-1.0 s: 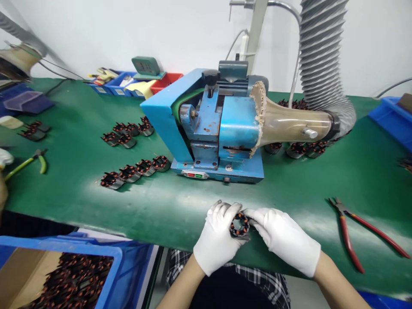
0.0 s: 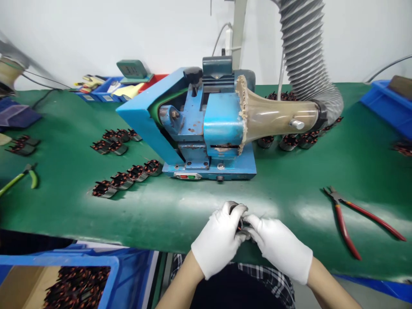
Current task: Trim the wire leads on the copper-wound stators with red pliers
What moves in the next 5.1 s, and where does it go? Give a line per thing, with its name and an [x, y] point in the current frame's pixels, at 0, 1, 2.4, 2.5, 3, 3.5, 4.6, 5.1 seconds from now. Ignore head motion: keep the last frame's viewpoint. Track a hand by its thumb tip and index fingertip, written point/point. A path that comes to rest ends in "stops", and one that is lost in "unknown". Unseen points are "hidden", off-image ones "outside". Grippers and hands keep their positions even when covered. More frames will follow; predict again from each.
copper-wound stator: [239, 226] [243, 226] [235, 222] [234, 230] [239, 240] [237, 234] [228, 228] [238, 225]
left hand: [240, 231]/[247, 213] [242, 225]/[246, 225] [245, 250]/[244, 236] [243, 252]/[244, 240] [234, 243]/[241, 216] [233, 239]/[243, 225] [231, 241]/[234, 215] [241, 227]/[247, 228]
right hand: [251, 228]/[243, 224] [254, 225]/[249, 221] [254, 228]/[251, 238] [252, 230]/[259, 246] [260, 227]/[253, 239] [257, 228]/[253, 240] [278, 223]/[265, 226] [327, 197]/[347, 199]

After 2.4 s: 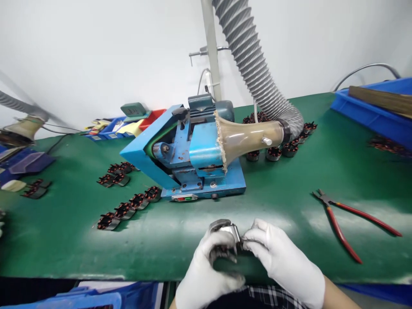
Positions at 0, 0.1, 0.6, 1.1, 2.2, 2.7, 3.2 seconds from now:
copper-wound stator: [229, 238] [227, 245] [232, 255] [230, 249] [227, 246] [236, 241] [237, 243]
red-handled cutting pliers: [340, 215] [340, 215] [340, 215] [340, 215] [340, 215] [339, 215] [282, 273]
left hand: [240, 265]/[237, 250] [236, 266]/[235, 254] [230, 259]/[231, 230] [228, 255]/[232, 239] [232, 259]/[231, 231] [239, 242]/[245, 243] [238, 242]/[244, 244]
right hand: [247, 241]/[246, 252] [244, 243]/[252, 259] [249, 239]/[244, 251] [248, 240]/[246, 253] [274, 233]/[263, 239] [316, 201]/[337, 200] [272, 274]/[269, 269]

